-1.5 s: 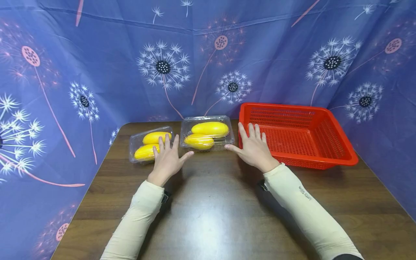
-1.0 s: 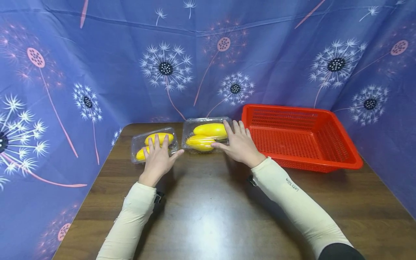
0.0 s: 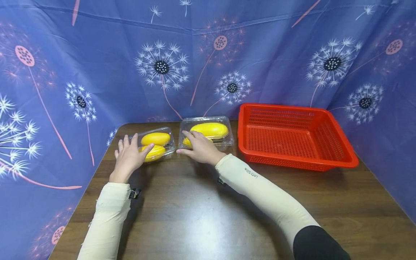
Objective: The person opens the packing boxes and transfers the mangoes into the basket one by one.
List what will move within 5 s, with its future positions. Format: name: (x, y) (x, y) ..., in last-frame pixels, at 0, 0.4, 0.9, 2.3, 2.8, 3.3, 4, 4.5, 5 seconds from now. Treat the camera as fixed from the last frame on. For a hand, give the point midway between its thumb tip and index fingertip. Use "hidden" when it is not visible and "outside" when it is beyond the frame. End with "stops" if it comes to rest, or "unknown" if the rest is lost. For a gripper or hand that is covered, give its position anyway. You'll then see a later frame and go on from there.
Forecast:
clear plastic clamshell box of mangoes: (152, 144) (152, 144) (152, 145) (151, 145) (151, 146) (149, 149) (149, 154) stops
left hand: (146, 138) (140, 139) (137, 140) (136, 145) (135, 145) (131, 148) (129, 152) (128, 156) (128, 156)
right hand: (182, 141) (172, 145) (165, 149) (165, 150) (165, 151) (164, 154) (162, 159) (163, 162) (164, 163)

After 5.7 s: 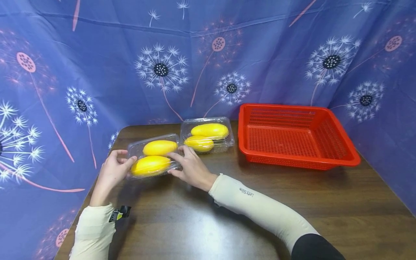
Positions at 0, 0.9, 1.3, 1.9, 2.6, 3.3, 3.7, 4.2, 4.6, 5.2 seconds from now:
clear plastic clamshell box of mangoes: (154, 157) (176, 160) (187, 164) (197, 169) stops
left hand: (132, 154) (156, 158) (168, 162) (180, 166) (181, 167) (181, 167) (181, 166) (179, 169) (178, 179) (181, 187)
right hand: (170, 164) (194, 170) (205, 174) (214, 179) (217, 179) (221, 170) (225, 168) (228, 169) (230, 176) (230, 178)

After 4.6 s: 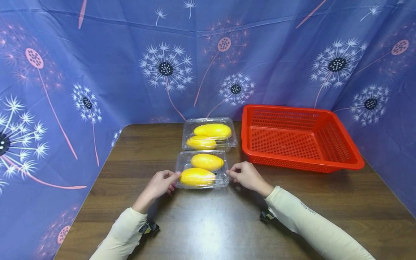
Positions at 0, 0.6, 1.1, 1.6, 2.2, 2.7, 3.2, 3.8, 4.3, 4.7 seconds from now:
left hand: (181, 178) (184, 186) (192, 190) (206, 191) (220, 189) stops
right hand: (233, 177) (233, 179) (232, 176) (231, 177) (229, 184) (229, 185) (228, 186) (230, 185) (227, 177) (226, 182)

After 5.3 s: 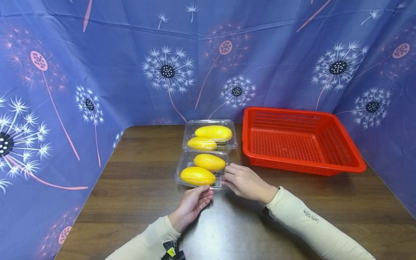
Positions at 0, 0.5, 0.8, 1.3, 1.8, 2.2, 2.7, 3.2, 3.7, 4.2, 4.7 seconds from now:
left hand: (213, 189) (209, 188) (205, 188) (197, 187) stops
right hand: (226, 184) (226, 185) (226, 184) (227, 185) (228, 186) (221, 183) (210, 183) (202, 180) (197, 179) stops

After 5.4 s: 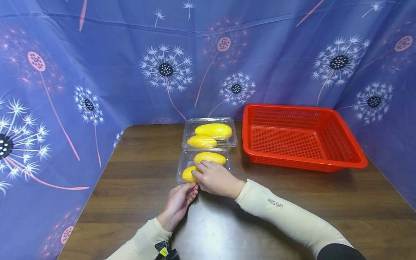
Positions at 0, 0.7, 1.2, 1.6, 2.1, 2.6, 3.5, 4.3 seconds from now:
left hand: (198, 185) (200, 188) (202, 188) (201, 189) (198, 188) (191, 186) (186, 174) (186, 167)
right hand: (199, 179) (198, 168) (198, 158) (202, 157) (203, 157) (204, 158) (208, 155) (208, 155)

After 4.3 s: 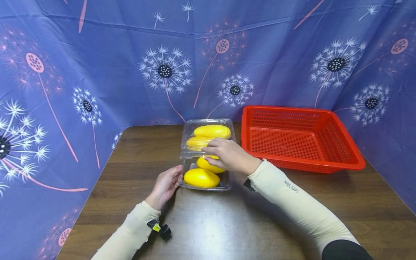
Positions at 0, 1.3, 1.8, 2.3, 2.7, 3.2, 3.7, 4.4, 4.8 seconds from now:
right hand: (207, 157) (214, 140) (221, 129) (222, 129) (222, 132) (221, 133) (219, 137) (217, 148) (216, 156)

